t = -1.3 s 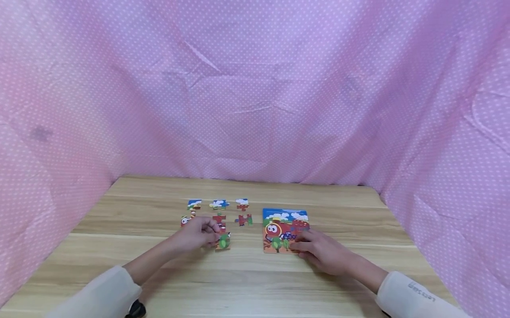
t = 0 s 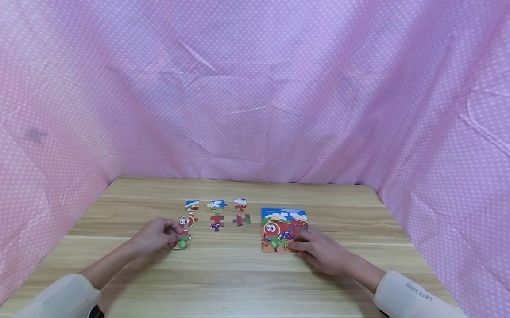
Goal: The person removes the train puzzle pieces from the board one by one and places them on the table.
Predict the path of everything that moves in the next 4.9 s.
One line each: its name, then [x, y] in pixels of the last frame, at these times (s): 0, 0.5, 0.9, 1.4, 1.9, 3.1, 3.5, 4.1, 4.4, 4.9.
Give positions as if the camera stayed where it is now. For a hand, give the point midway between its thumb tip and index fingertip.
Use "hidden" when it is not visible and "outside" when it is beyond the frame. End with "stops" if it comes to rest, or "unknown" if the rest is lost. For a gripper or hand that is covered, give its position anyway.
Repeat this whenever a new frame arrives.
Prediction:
left hand: [175, 241] [177, 239] [191, 228] [212, 227] [239, 227] [278, 248] stops

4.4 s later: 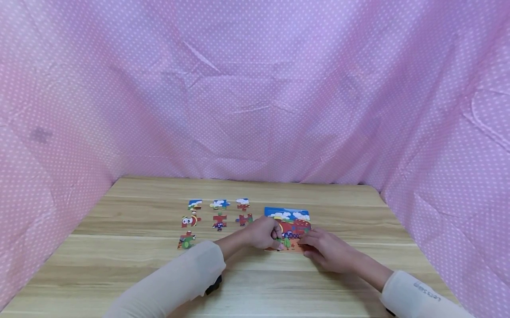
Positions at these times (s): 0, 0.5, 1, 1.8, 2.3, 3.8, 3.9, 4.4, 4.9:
edge puzzle piece with small cactus and purple wheels: [288, 243] [289, 242] [289, 243] [282, 240] [274, 238] [216, 240] stops
left hand: [281, 247] [280, 246] [281, 245] [274, 240] [262, 240] [202, 242] [200, 243] [203, 244] [204, 244]

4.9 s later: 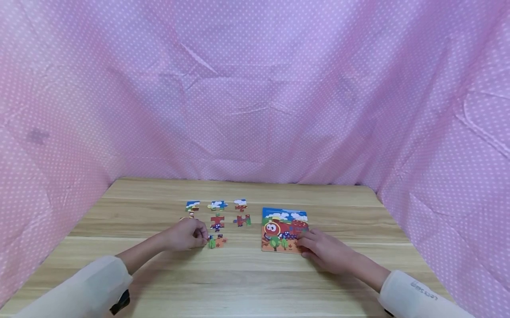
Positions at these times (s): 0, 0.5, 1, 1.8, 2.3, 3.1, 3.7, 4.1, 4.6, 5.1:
corner puzzle piece with cactus on orange sand: hidden hidden [303, 242] [303, 242] [303, 242] [303, 242] [304, 241] [303, 239] [295, 238] [278, 239]
left hand: [202, 245] [214, 241] [237, 240] [269, 239] [290, 241] [298, 245] [299, 245] [296, 241] [288, 240] [272, 235]
right hand: [298, 252] [300, 252] [301, 249] [304, 243] stops

